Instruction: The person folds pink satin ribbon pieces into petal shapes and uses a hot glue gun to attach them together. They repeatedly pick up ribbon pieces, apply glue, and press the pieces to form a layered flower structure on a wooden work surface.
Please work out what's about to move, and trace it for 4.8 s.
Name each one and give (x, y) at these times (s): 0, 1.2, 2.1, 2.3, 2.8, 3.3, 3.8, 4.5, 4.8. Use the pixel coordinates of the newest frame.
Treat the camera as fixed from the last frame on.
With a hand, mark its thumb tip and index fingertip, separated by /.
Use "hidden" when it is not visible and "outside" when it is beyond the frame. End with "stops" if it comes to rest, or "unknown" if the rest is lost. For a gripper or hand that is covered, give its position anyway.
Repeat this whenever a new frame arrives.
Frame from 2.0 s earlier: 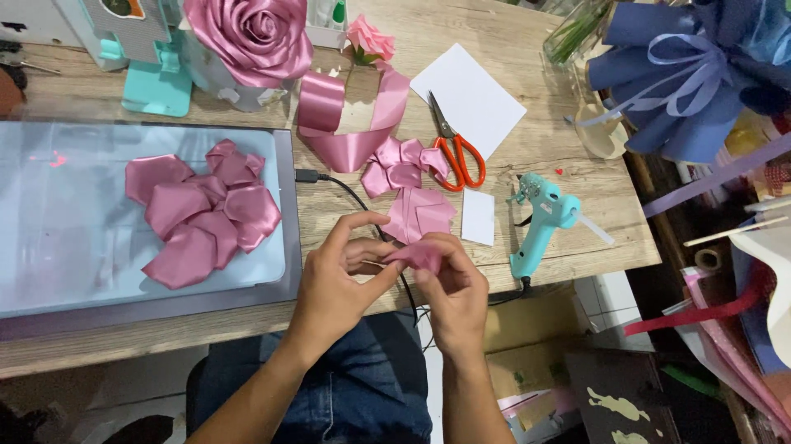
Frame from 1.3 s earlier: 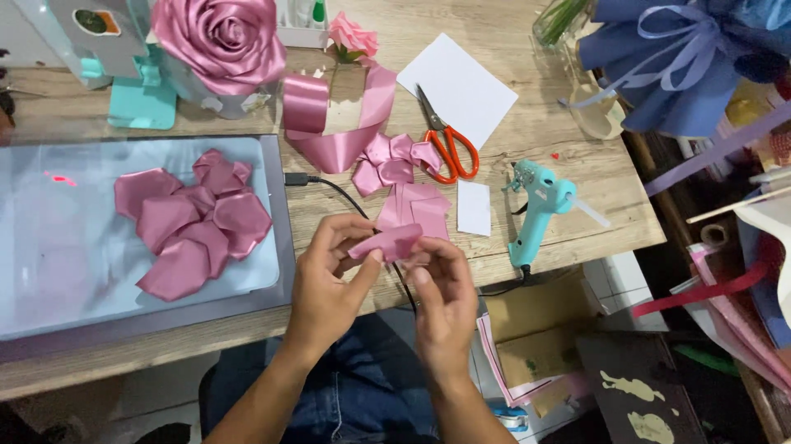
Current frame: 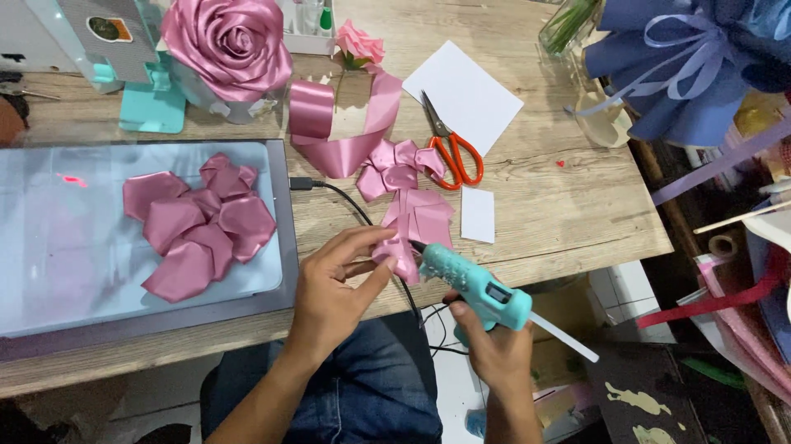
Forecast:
turquoise hot glue gun: (480, 289) (478, 291) (568, 221) (548, 202) stops
folded pink satin petal: (395, 255) (391, 246) (402, 263) (404, 267) (408, 274) (397, 275) stops
right hand: (458, 305)/(456, 290) (456, 308)/(456, 301) (543, 222)/(531, 245) (525, 201)/(538, 213) (413, 266)/(421, 237) (407, 259)/(412, 250) (416, 270)/(401, 263) (398, 273)/(398, 270) (400, 276)/(399, 268)

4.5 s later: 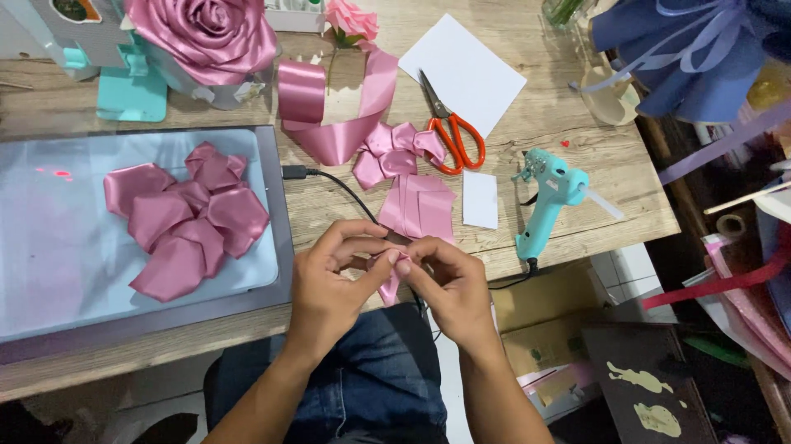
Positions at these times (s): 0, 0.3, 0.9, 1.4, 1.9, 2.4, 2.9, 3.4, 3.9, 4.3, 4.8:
folded pink satin petal: (392, 273) (392, 272) (401, 259) (401, 251) (400, 248) (414, 262) (400, 250) (398, 245) (404, 250) (391, 254) (392, 253)
left hand: (397, 257)/(384, 234) (396, 256)/(385, 232) (391, 249)/(381, 224) (392, 250)/(382, 226) (401, 268)/(381, 226) (407, 291)/(397, 238) (396, 268)/(378, 231) (398, 264)/(378, 228) (388, 249)/(380, 215) (399, 256)/(373, 215) (400, 256)/(379, 213)
right hand: (397, 265)/(398, 261) (399, 268)/(398, 259) (433, 247)/(420, 241) (402, 276)/(394, 284) (402, 267)/(409, 265) (411, 279)/(426, 273) (404, 262)/(408, 252) (395, 250)/(402, 249) (415, 247)/(422, 248) (408, 247)/(425, 238) (424, 246)/(421, 239)

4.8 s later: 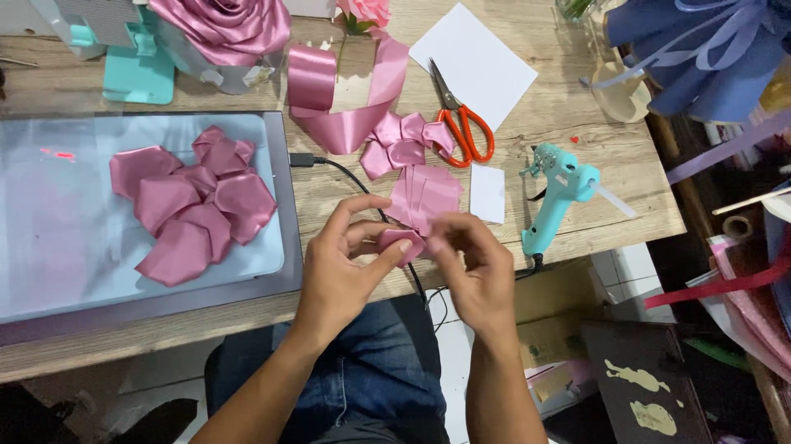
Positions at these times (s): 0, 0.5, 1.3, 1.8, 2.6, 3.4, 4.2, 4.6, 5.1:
folded pink satin petal: (402, 243) (415, 231) (404, 232) (188, 228) (191, 195) (205, 189) stops
flat pink ribbon piece: hidden hidden hidden hidden hidden (399, 215) (396, 208) (380, 215) (382, 225)
left hand: (409, 247)/(389, 203) (404, 244)/(380, 195) (391, 239)/(369, 211) (147, 234)/(136, 233) (269, 238)/(235, 196) (407, 245)/(401, 244) (386, 223)/(389, 193) (395, 252)/(399, 237) (411, 225)/(388, 179)
right hand: (433, 237)/(430, 230) (428, 231)/(428, 228) (455, 223)/(456, 224) (371, 231)/(376, 227) (340, 239)/(352, 242) (424, 228)/(413, 241) (467, 222)/(460, 227) (451, 224)/(448, 226) (441, 172)/(440, 152)

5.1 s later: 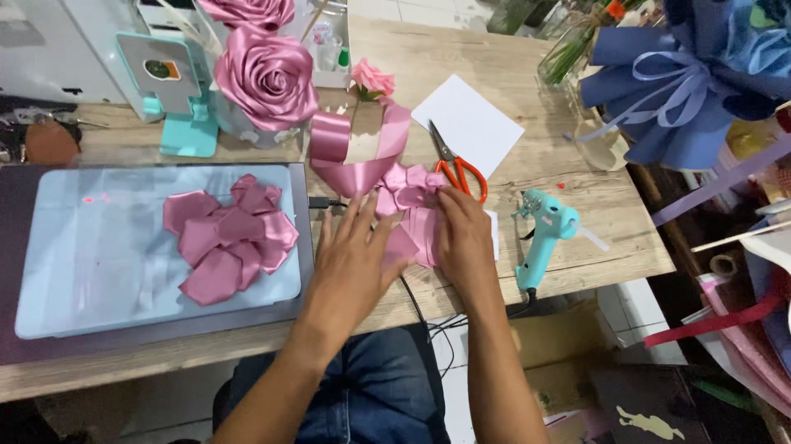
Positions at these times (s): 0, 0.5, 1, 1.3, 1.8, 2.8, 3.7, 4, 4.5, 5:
turquoise hot glue gun: (549, 226) (549, 226) (549, 226) (549, 226) (549, 226) (473, 303) (463, 300) (535, 233) (528, 235) (518, 240)
folded pink satin petal: (239, 226) (239, 226) (239, 226) (239, 226) (224, 222) (370, 257) (366, 254) (370, 259) (326, 299) (224, 269)
left hand: (413, 258)/(393, 219) (414, 242)/(401, 212) (336, 271)/(335, 249) (229, 256)/(205, 221) (216, 229)/(204, 184) (369, 267)/(370, 244) (365, 266)/(367, 244) (376, 269)/(382, 246) (321, 311)/(324, 294) (196, 292)/(194, 264)
right hand: (440, 213)/(438, 196) (463, 206)/(465, 179) (452, 220)/(446, 213) (430, 249)/(429, 252) (524, 276)/(525, 281) (449, 310)/(450, 293) (443, 314)/(448, 302) (516, 243)/(505, 259) (526, 288)/(541, 283) (279, 241)/(291, 228)

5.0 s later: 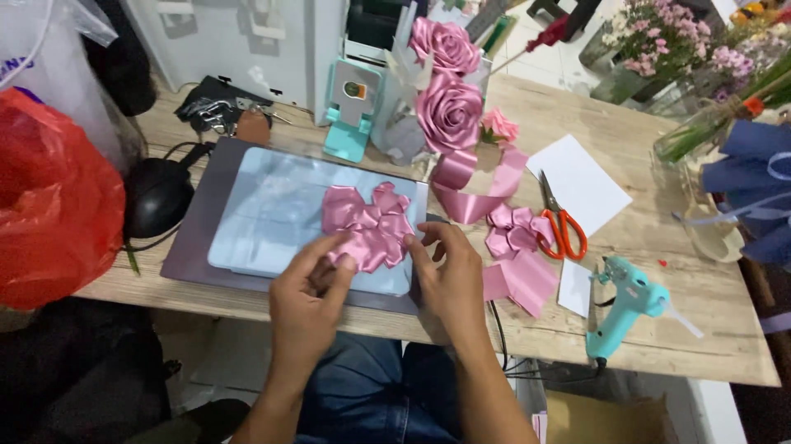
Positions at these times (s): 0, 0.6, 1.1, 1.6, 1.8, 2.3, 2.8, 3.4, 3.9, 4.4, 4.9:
turquoise hot glue gun: (630, 300) (630, 300) (630, 300) (630, 300) (630, 300) (630, 300) (630, 300) (631, 292) (540, 328) (527, 324) (643, 295)
folded pink satin petal: (352, 250) (376, 249) (381, 269) (380, 278) (381, 273) (381, 284) (401, 309) (434, 293) (418, 282) (408, 283) (408, 291)
pink satin petal: (398, 231) (436, 252) (416, 271) (411, 274) (412, 275) (411, 285) (434, 305) (470, 285) (458, 271) (447, 270) (456, 281)
left hand: (348, 260)/(350, 238) (376, 255)/(378, 235) (386, 264)/(391, 254) (396, 280)/(395, 259) (395, 284)/(370, 236) (407, 300)/(384, 237) (431, 320)/(430, 282) (470, 296)/(478, 281) (461, 281)/(464, 261) (450, 282)/(453, 259) (451, 289)/(457, 271)
right hand: (408, 238)/(416, 231) (450, 262)/(466, 235) (432, 282)/(443, 247) (425, 283)/(433, 251) (425, 284)/(434, 255) (424, 295)/(432, 263) (451, 304)/(461, 284) (598, 299)/(608, 305) (513, 336)/(514, 320) (500, 330)/(500, 314) (619, 294)/(601, 306)

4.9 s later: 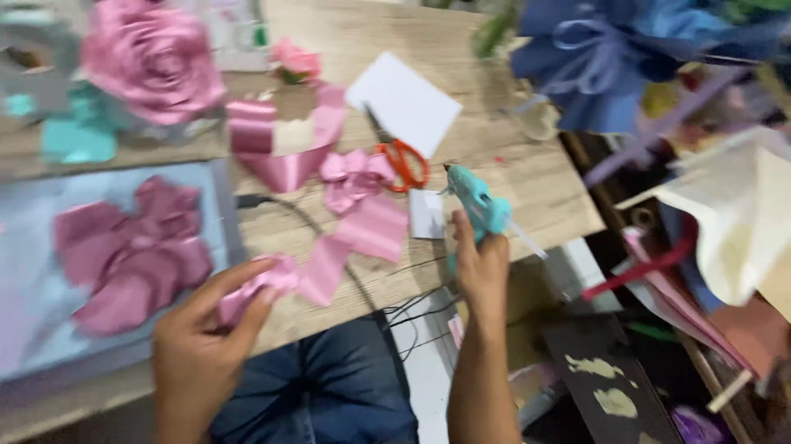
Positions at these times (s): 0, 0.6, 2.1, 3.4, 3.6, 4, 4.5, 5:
turquoise hot glue gun: (480, 207) (472, 205) (472, 205) (472, 205) (472, 205) (477, 193) (340, 297) (331, 295)
folded pink satin petal: (241, 302) (83, 347) (109, 358) (219, 341) (216, 332) (210, 319) (148, 337) (137, 346)
pink satin petal: (276, 277) (133, 307) (153, 325) (222, 315) (228, 311) (228, 299) (169, 314) (158, 323)
pink satin petal: (185, 261) (185, 261) (219, 296) (254, 284) (262, 287) (256, 279) (202, 286) (192, 297)
left hand: (273, 289)/(273, 265) (112, 319)/(115, 296) (174, 331)/(151, 296) (229, 309)/(214, 300) (236, 305)/(231, 295) (243, 304)/(242, 281) (199, 311)/(185, 285) (190, 321)/(183, 297)
right hand: (461, 214)/(452, 228) (320, 279)/(317, 282) (212, 307)/(217, 264) (379, 274)/(380, 276) (492, 243)/(477, 266) (456, 209)/(471, 226) (325, 320)/(318, 298) (318, 318)/(315, 298)

